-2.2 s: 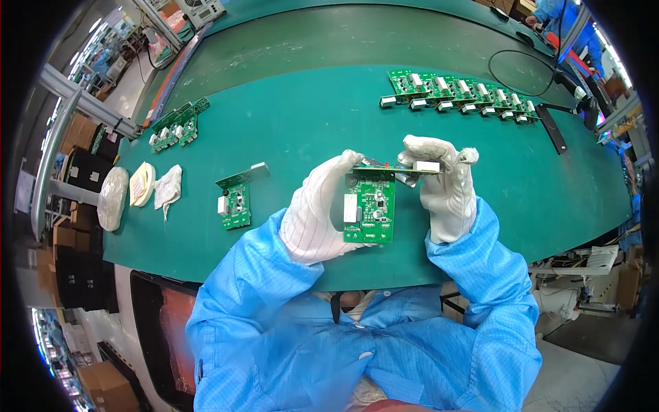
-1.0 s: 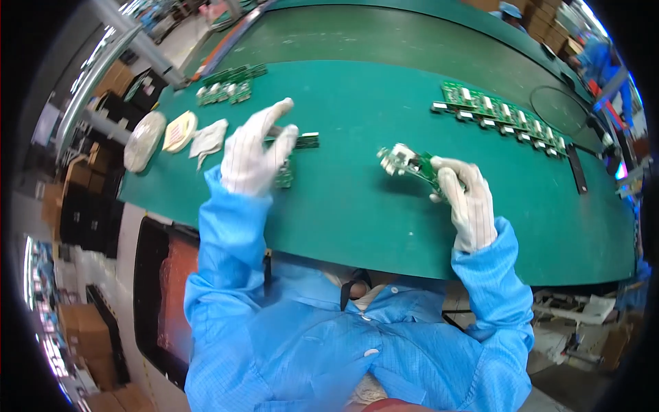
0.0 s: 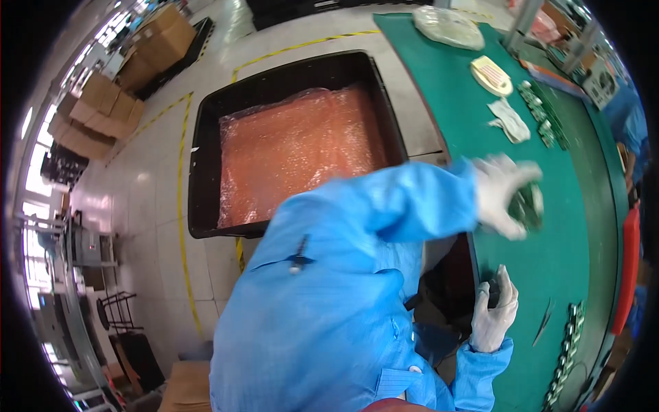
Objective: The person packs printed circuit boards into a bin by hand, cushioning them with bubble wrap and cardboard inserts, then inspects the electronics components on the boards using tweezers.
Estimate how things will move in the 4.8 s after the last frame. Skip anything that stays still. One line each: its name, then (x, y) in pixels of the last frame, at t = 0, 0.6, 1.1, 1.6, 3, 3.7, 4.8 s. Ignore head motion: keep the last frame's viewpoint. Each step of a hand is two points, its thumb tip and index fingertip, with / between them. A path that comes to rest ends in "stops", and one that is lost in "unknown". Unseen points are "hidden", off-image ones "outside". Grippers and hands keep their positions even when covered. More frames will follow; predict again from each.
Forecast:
green L-shaped circuit board: (525, 201) (244, 123) (241, 133) hidden (434, 201) stops
green L-shaped circuit board: (530, 209) (247, 119) (244, 129) hidden hidden hidden hidden
green L-shaped circuit board: (576, 312) (576, 312) (576, 312) (576, 312) (525, 294) (519, 297) (536, 301)
left hand: (511, 231)/(530, 178) (257, 121)/(226, 122) (256, 127)/(229, 128) (221, 87)/(220, 91) (558, 292)/(550, 281) (550, 292)/(545, 284) (552, 311)/(572, 294)
right hand: (489, 291)/(505, 271) (493, 244)/(509, 227) (490, 245)/(508, 230) (498, 303)/(514, 291) (573, 343)/(554, 324) (570, 348)/(550, 326) (563, 337)/(566, 328)

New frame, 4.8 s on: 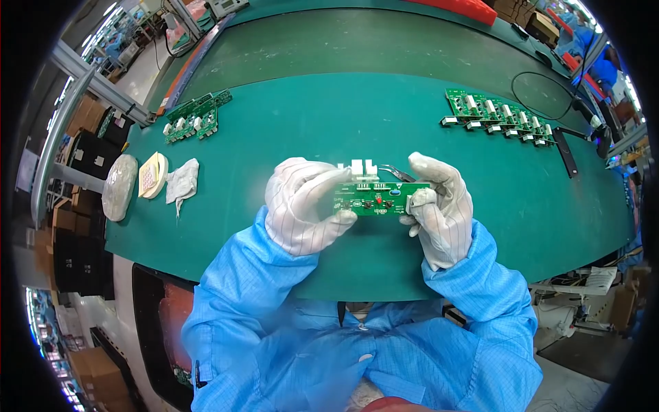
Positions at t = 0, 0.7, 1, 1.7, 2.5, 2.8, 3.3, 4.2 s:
green L-shaped circuit board: (371, 194) (347, 174) (341, 177) (345, 180) (348, 187) (357, 179) (365, 197) (365, 199)
left hand: (359, 215)/(346, 173) (357, 223)/(307, 120) (359, 224)/(292, 128) (362, 228)/(309, 137) (343, 207)/(294, 157) (347, 208)/(305, 165) (371, 246)/(318, 136) (372, 244)/(329, 148)
right hand: (418, 188)/(413, 166) (401, 212)/(396, 184) (404, 212)/(398, 178) (409, 185)/(395, 191) (393, 190)/(392, 165) (398, 185)/(404, 155) (418, 179)/(426, 156) (441, 167)/(419, 140)

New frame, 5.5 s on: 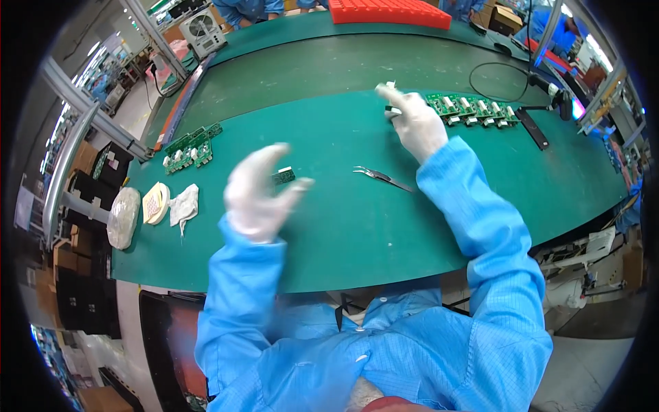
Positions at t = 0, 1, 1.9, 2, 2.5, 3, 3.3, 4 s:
green L-shaped circuit board: (396, 103) (339, 203) (332, 177) (331, 178) (321, 178) (328, 185) stops
left hand: (303, 186)/(269, 145) (326, 195)/(330, 191) (340, 209)/(326, 171) (344, 216)/(305, 156) (340, 207)/(287, 144) (346, 216)/(289, 156) (347, 219)/(285, 153) (334, 212)/(286, 145)
right hand: (397, 115)/(386, 100) (375, 192)/(383, 186) (381, 179)/(374, 165) (383, 181)/(374, 167) (367, 193)/(365, 176) (368, 198)/(368, 180) (381, 176)/(364, 180) (370, 188)/(357, 193)

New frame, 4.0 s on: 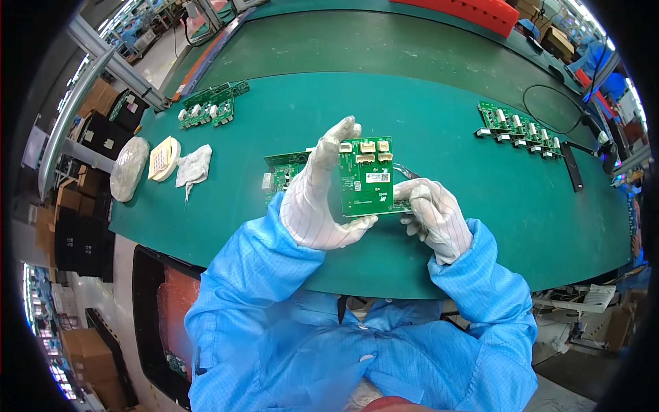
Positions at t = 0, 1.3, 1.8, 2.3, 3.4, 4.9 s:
green L-shaped circuit board: (368, 179) (370, 171) (364, 176) (366, 174) (375, 186) (384, 201)
curved metal tweezers: (407, 172) (407, 172) (407, 172) (407, 172) (417, 176) (401, 210)
left hand: (367, 213)/(333, 128) (343, 191)/(321, 113) (356, 193)/(325, 124) (359, 191)/(319, 122) (380, 225)/(350, 139) (382, 227)/(384, 161)
right hand: (412, 196)/(395, 196) (418, 186)/(407, 182) (408, 201)/(400, 190) (414, 195)/(407, 190) (417, 176)/(424, 172) (404, 216)/(408, 208)

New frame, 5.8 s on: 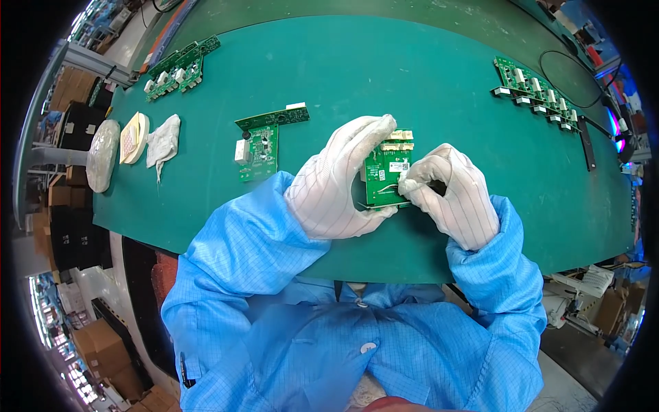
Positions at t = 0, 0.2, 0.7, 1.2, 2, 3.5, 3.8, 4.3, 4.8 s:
green L-shaped circuit board: (388, 172) (390, 164) (368, 144) (380, 153) (483, 105) (386, 156) (393, 162) (385, 174) (395, 187)
curved metal tweezers: (410, 186) (441, 160) (447, 127) (452, 137) stops
left hand: (384, 201)/(391, 122) (380, 190)/(398, 145) (369, 186)/(346, 87) (322, 128)/(297, 54) (430, 304)/(448, 264) (377, 194)/(347, 107) (389, 220)/(340, 87) (382, 237)/(348, 96) (382, 224)/(342, 103)
right hand: (411, 189)/(418, 180) (448, 162)/(448, 157) (441, 130)/(450, 126) (421, 179)/(423, 166) (521, 133)/(522, 100) (419, 161)/(409, 137) (449, 149)/(442, 118) (509, 165)/(457, 120) (519, 170)/(460, 115)

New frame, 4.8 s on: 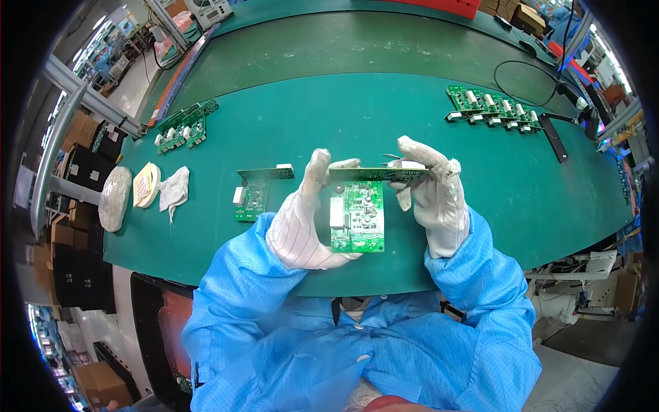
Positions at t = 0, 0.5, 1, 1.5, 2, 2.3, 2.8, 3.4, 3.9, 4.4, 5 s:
green L-shaped circuit board: (254, 194) (254, 194) (254, 194) (266, 202) (278, 210) (284, 202) (149, 325) (195, 387) (196, 391) hidden hidden
green L-shaped circuit board: (359, 209) (351, 202) (345, 194) (361, 192) (302, 199) (305, 191) (156, 311) (196, 383) (197, 387) hidden hidden
green L-shaped circuit board: (460, 103) (460, 103) (460, 103) (460, 103) (460, 103) (460, 103) (460, 103) (460, 103) (460, 103) (460, 103) (418, 104)
left hand: (353, 239)/(316, 152) (355, 246)/(312, 141) (349, 229)/(317, 133) (282, 185)/(270, 130) (258, 206)/(262, 184) (309, 217)/(283, 168) (170, 311)/(156, 310) (203, 378)/(202, 397) (205, 382)/(205, 401) (175, 353)/(176, 361) (343, 164)/(332, 142)
right hand: (456, 173)/(404, 144) (457, 164)/(400, 146) (447, 163)/(398, 149) (386, 222)/(380, 202) (298, 258)/(282, 217) (340, 238)/(326, 202) (374, 209)/(361, 178) (385, 188)/(385, 159) (382, 185)/(384, 159) (425, 192)/(426, 174) (427, 111)/(422, 91)

